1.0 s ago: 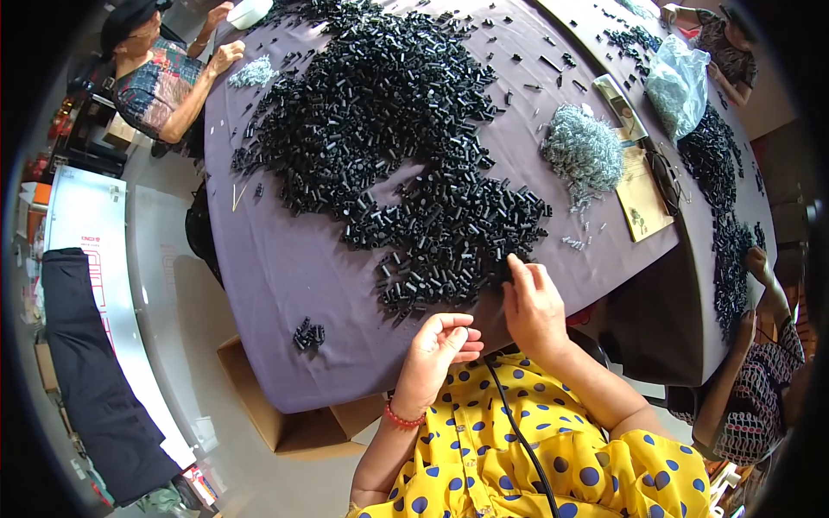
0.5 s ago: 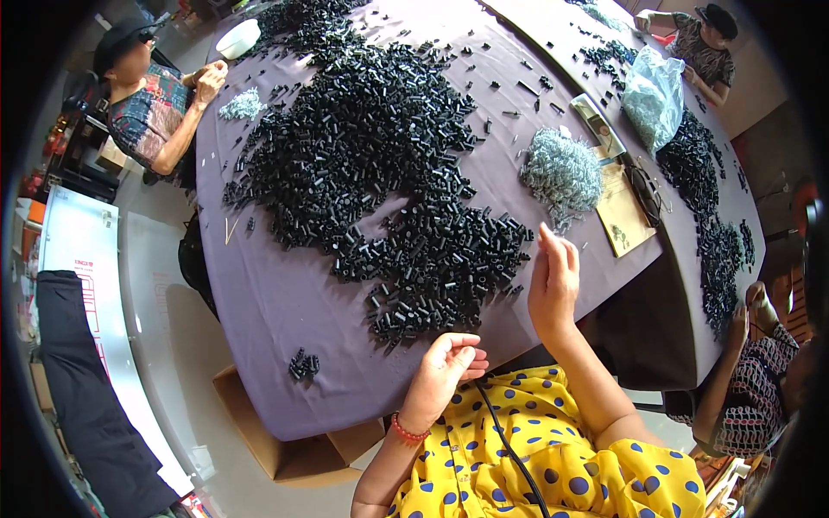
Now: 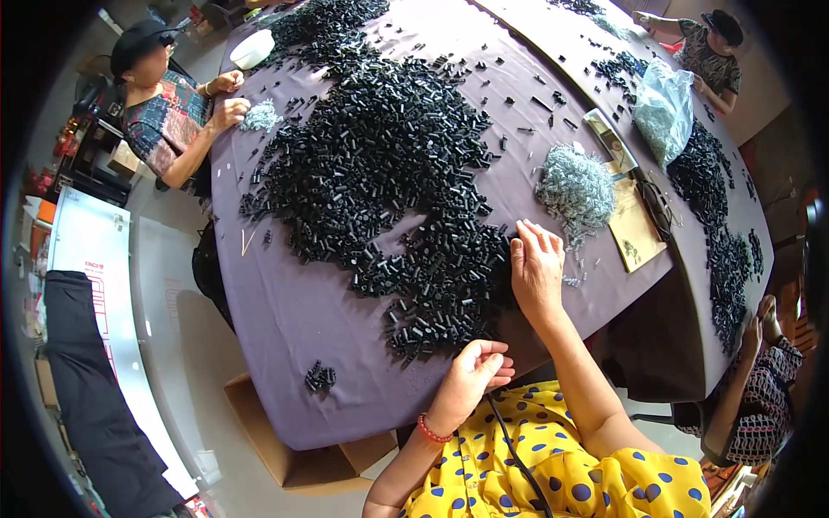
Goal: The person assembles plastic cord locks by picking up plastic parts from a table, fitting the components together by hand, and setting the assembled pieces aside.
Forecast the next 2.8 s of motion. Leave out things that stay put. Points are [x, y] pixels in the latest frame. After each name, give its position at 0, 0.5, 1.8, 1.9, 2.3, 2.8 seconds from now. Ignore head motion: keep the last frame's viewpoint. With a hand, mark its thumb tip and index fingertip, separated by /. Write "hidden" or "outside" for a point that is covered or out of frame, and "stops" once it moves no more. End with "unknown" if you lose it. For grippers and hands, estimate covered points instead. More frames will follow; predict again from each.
bunch of black plastic cord lock parts: [492, 263] [461, 264] [477, 277] stops
left hand: [498, 355]/[504, 349] [481, 349]/[479, 335] [493, 350]/[490, 328] [492, 350]/[491, 330] [492, 362]/[495, 349] [504, 362]/[507, 350]
right hand: [514, 242]/[519, 223] [482, 250]/[483, 235] [566, 309]/[566, 284] [562, 303]/[564, 277] [565, 287]/[570, 273] [556, 286]/[560, 280]

